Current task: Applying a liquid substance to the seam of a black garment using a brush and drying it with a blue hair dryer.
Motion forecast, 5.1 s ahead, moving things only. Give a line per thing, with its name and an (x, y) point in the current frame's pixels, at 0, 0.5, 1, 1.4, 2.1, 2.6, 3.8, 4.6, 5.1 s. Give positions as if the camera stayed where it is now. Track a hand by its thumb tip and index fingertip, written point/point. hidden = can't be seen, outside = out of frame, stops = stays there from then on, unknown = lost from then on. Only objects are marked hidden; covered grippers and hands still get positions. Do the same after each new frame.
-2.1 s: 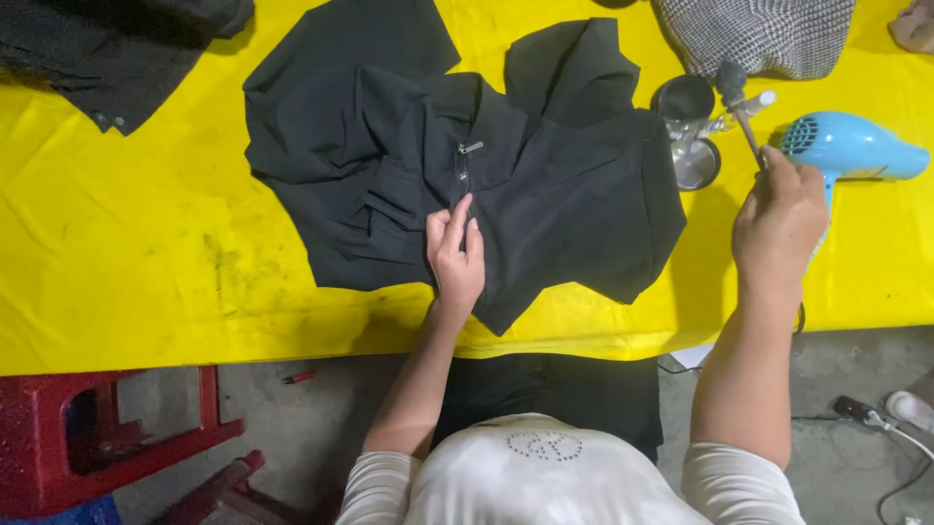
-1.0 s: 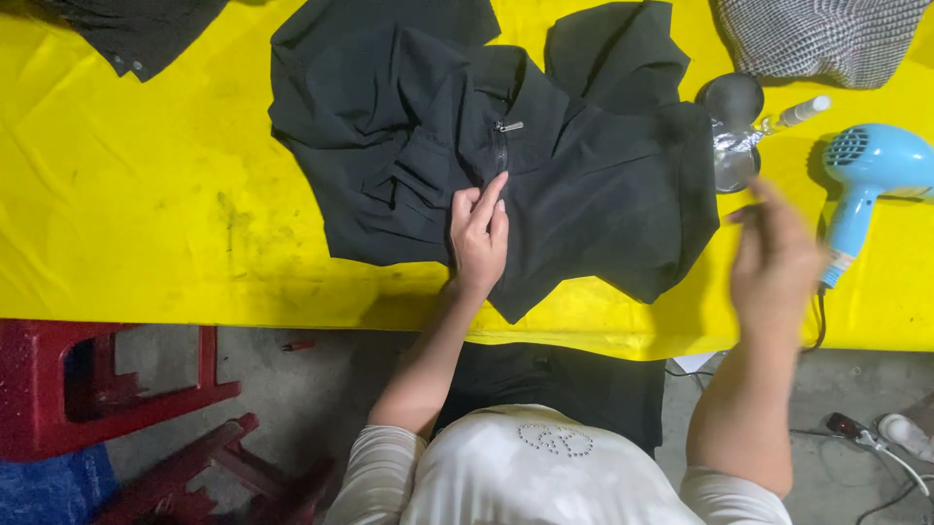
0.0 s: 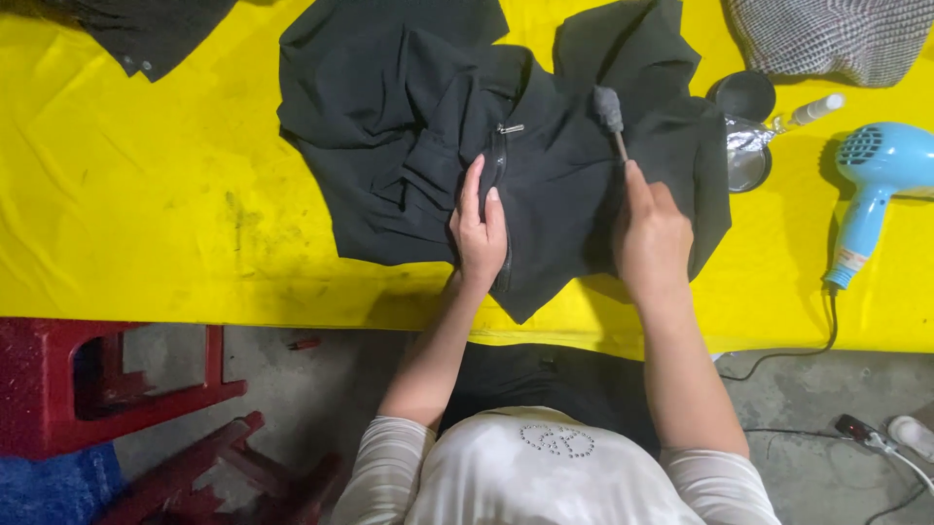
stick brush with gray padded tip: (626, 160) (553, 207) (594, 211) (593, 222) (662, 171) (597, 218) (647, 179) (704, 153) (731, 183)
left hand: (491, 193)/(480, 163) (491, 193)/(474, 160) (494, 195)/(481, 163) (498, 195)/(514, 172) (499, 199)/(518, 180) (495, 198)/(512, 178) (494, 197)/(503, 169) stops
right hand: (635, 204)/(625, 166) (573, 254)/(557, 215) (613, 251)/(592, 212) (617, 263)/(600, 229) (665, 218)/(660, 181) (608, 263)/(596, 227) (649, 227)/(645, 187) (712, 203)/(701, 157) (710, 218)/(730, 186)

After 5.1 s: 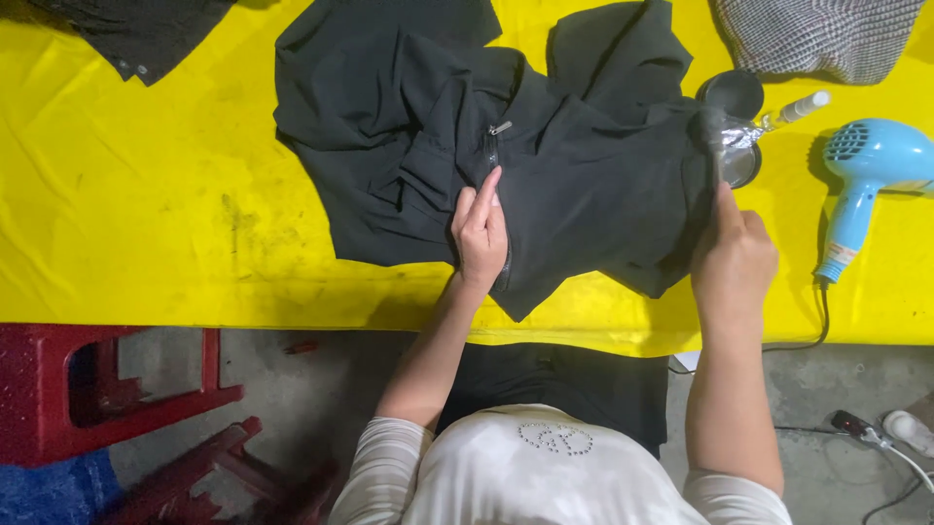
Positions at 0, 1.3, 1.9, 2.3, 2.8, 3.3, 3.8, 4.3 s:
stick brush with gray padded tip: (721, 181) (640, 152) (558, 212) (590, 195) (792, 217) (795, 157) (786, 155) (799, 166)
right hand: (701, 215)/(720, 184) (655, 191)/(639, 156) (583, 252)/(559, 217) (611, 234)/(586, 196) (785, 240)/(802, 226) (794, 178)/(805, 161) (785, 177)/(793, 157) (799, 191)/(806, 173)

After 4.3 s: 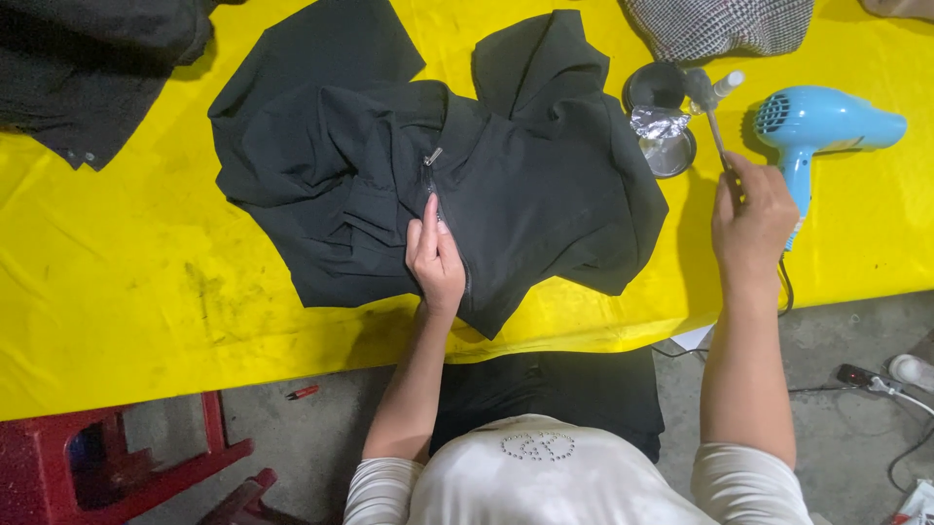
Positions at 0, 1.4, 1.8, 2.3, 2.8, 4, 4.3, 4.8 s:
stick brush with gray padded tip: (721, 149) (679, 213) stops
small clear spray bottle with white top: (722, 88) (526, 163) (480, 198) (554, 135) hidden hidden (739, 75) (736, 88)
right hand: (727, 172)/(729, 154) (519, 186)/(507, 156) (480, 227)/(459, 187) (572, 151)/(539, 106) (531, 167)/(509, 141) (554, 190)/(523, 144) (720, 81)/(750, 45) (712, 92)/(757, 51)

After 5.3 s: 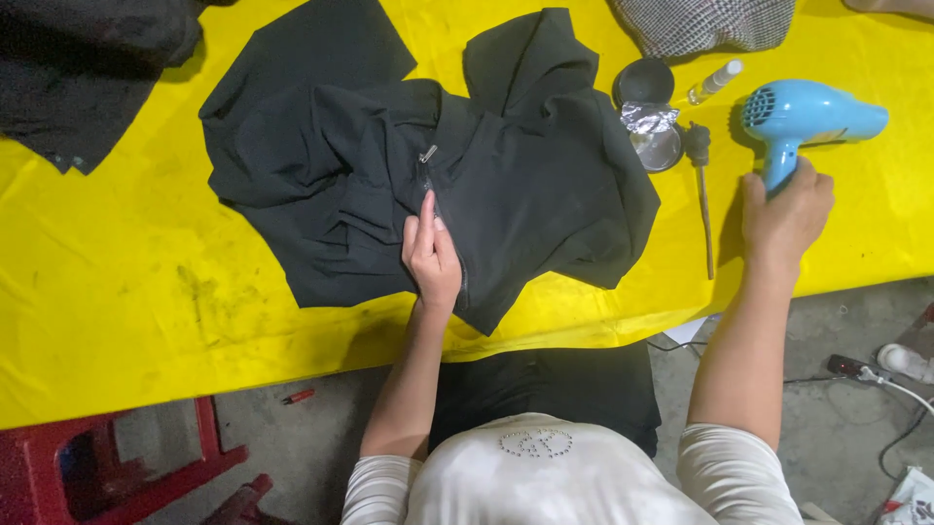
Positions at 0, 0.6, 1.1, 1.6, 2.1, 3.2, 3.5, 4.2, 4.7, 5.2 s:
stick brush with gray padded tip: (703, 200) (703, 200) (703, 200) (703, 200) (703, 200) (703, 200) (703, 200) (708, 124) (681, 129) (575, 213)
blue hair dryer: (803, 117) (717, 188) (562, 176) (563, 189) (569, 193) (811, 125) (797, 117) stops
right hand: (752, 171)/(803, 161) (725, 259)/(729, 287) (570, 235)/(581, 230) (587, 251)/(578, 245) (592, 258)/(589, 241) (773, 166)/(801, 186) (753, 183)/(795, 185) (730, 145)/(732, 131) (715, 140)/(712, 125) (625, 243)/(618, 226)

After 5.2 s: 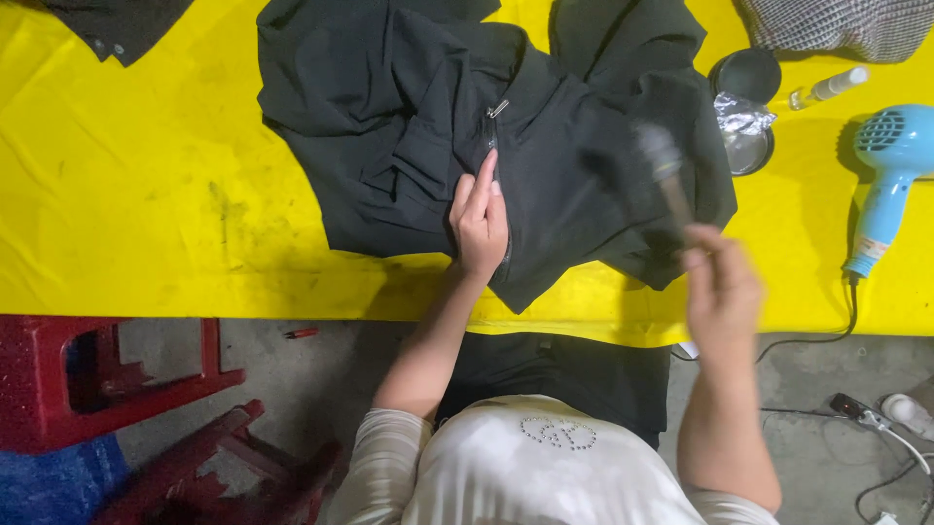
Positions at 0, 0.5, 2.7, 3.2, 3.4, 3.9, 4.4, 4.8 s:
stick brush with gray padded tip: (682, 213) (685, 192) (617, 113) (654, 140) (613, 161) (652, 156) (592, 183) (590, 178)
left hand: (493, 184)/(495, 159) (487, 165)/(482, 128) unknown
right hand: (695, 251)/(692, 232) (673, 253)/(678, 213) (610, 192)/(625, 143) (629, 199)/(647, 160) (601, 213)/(615, 176) (628, 220)/(645, 182) (591, 229)/(599, 192) (592, 232)/(594, 194)

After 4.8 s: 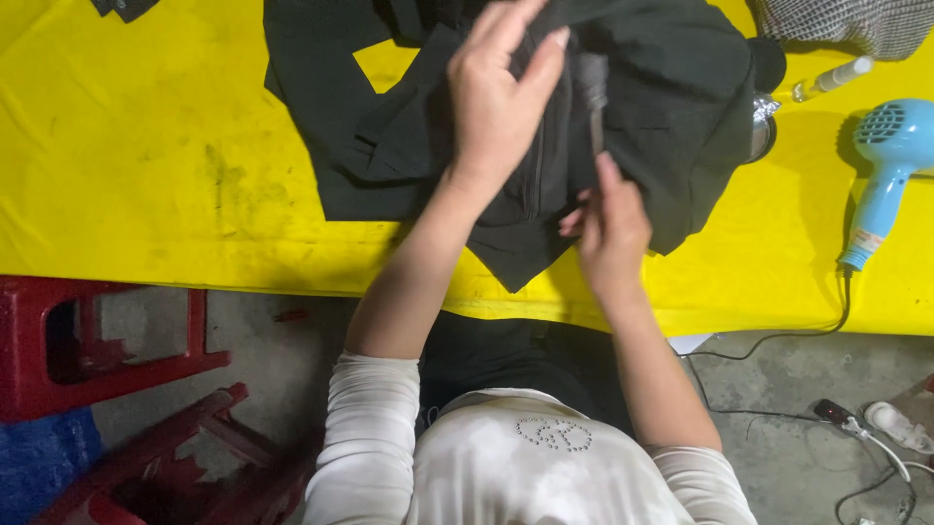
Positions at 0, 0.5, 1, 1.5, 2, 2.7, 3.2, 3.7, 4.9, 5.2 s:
stick brush with gray padded tip: (598, 144) (690, 112) (653, 102) (585, 162) (618, 132) (631, 98) (628, 133) (613, 145) (613, 153) (620, 135)
left hand: (557, 34)/outside (558, 20)/outside (561, 21)/outside (548, 13)/outside (536, 7)/outside (541, 8)/outside (542, 1)/outside (546, 7)/outside (545, 5)/outside outside
right hand: (596, 204)/(601, 163) (659, 171)/(672, 134) (635, 165)/(655, 130) (612, 203)/(605, 170) (613, 180)/(614, 152) (652, 120)/(636, 95) (659, 142)/(647, 128) (651, 150)/(631, 132) (647, 159)/(626, 138) (660, 141)/(634, 119)

